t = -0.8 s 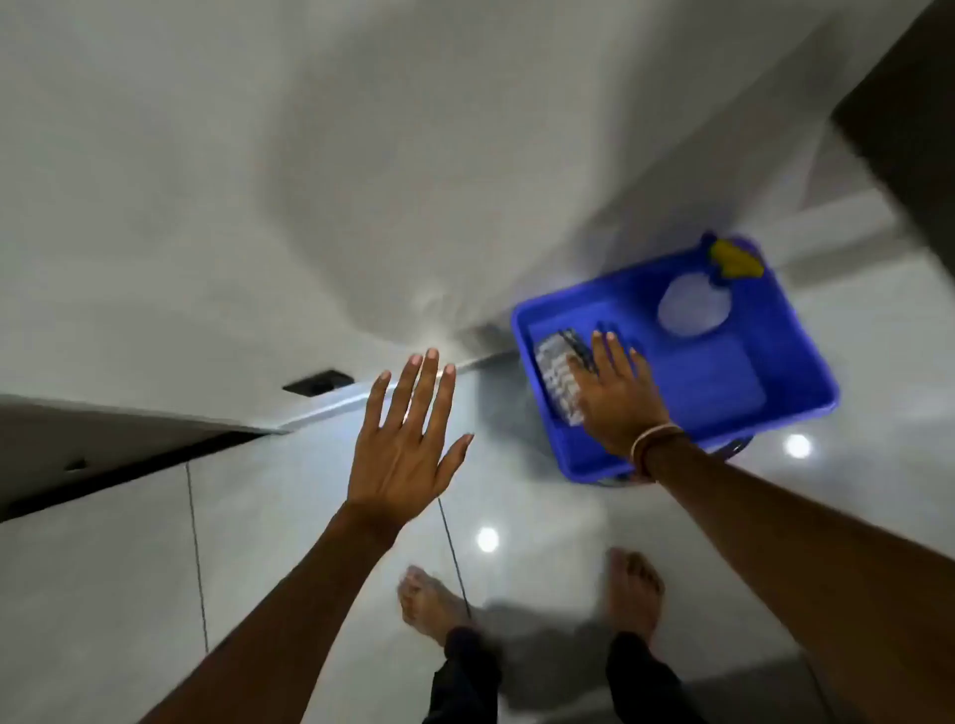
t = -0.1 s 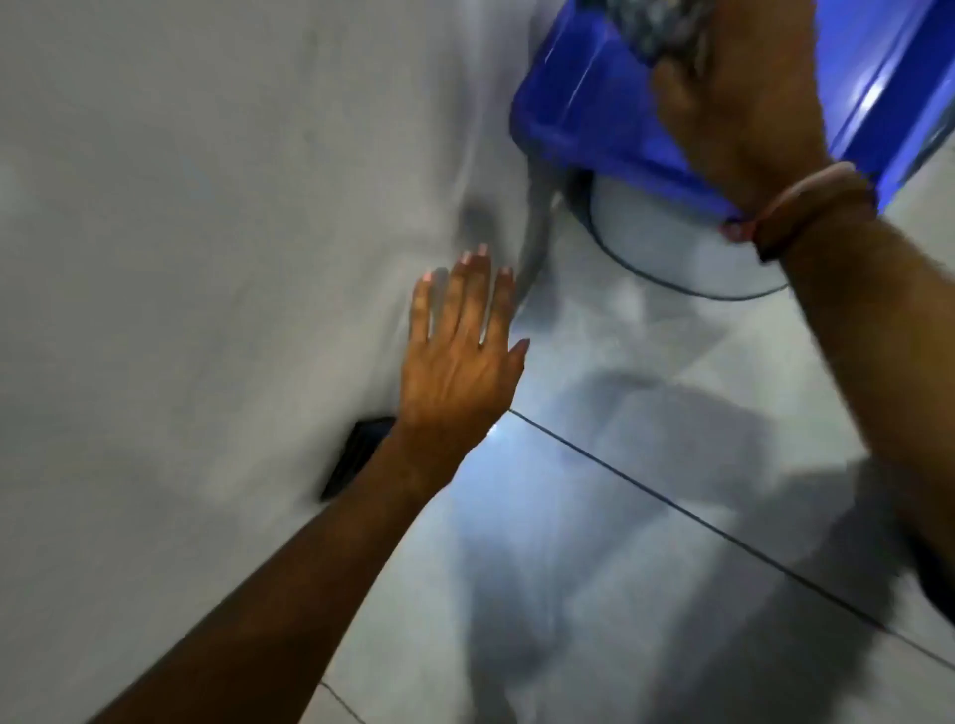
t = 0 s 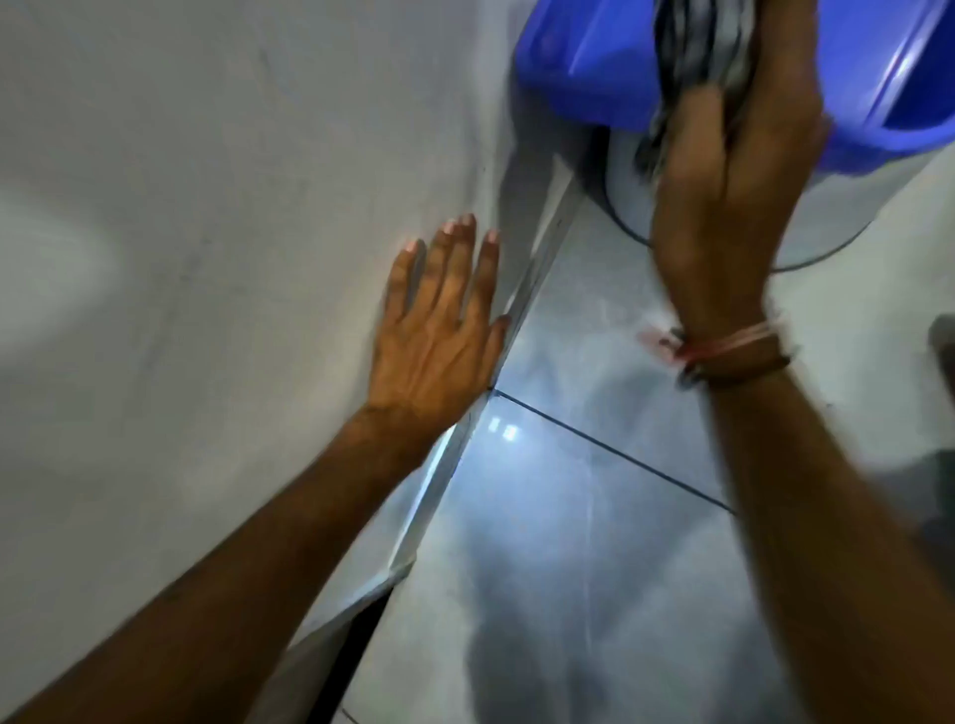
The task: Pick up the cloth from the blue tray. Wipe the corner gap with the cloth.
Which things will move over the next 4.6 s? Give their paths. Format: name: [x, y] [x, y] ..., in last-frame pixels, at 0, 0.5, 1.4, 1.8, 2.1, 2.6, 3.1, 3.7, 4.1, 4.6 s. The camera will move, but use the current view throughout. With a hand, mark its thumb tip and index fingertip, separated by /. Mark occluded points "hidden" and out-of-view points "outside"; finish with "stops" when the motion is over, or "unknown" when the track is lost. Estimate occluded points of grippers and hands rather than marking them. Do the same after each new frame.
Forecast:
checkered cloth: [701, 52] [540, 328] [535, 288] [529, 300] [559, 236] [531, 304] [489, 395] [498, 355] [473, 406] [450, 462]
left hand: [494, 308]/[473, 230] [462, 306]/[499, 238] [487, 268]/[507, 211] [489, 267]/[508, 205] [496, 263]/[515, 204] [511, 271]/[523, 219] [479, 390]/[462, 316] [474, 421]/[463, 330] [450, 453]/[448, 364] [429, 458]/[405, 387]
right hand: [695, 120]/[729, 60] [537, 359]/[548, 326] [514, 285]/[513, 279] [507, 292]/[532, 278] [531, 235]/[550, 231] [500, 294]/[539, 284] [453, 398]/[515, 369] [466, 354]/[528, 334] [435, 417]/[492, 385] [407, 481]/[467, 441]

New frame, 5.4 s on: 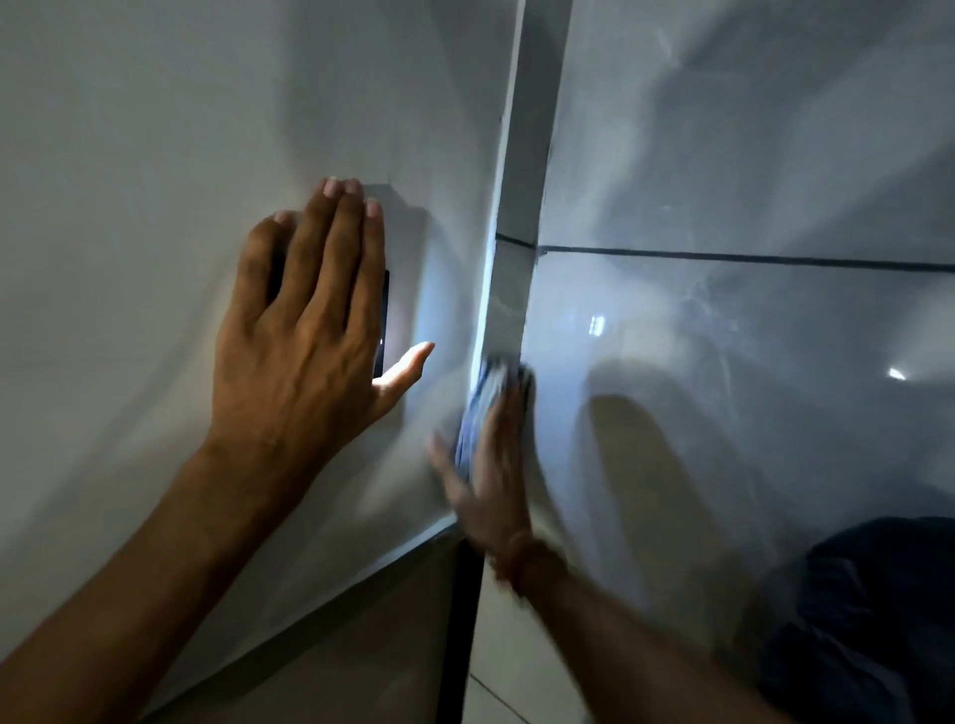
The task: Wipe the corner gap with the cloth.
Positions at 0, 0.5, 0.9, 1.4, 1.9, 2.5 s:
checkered cloth: [482, 411] [493, 294] [484, 412] [482, 393] [480, 417] [488, 396]
right hand: [425, 441]/[508, 375] [433, 320]/[515, 265] [420, 471]/[503, 379] [420, 459]/[495, 363] [423, 484]/[490, 386] [434, 452]/[504, 354]

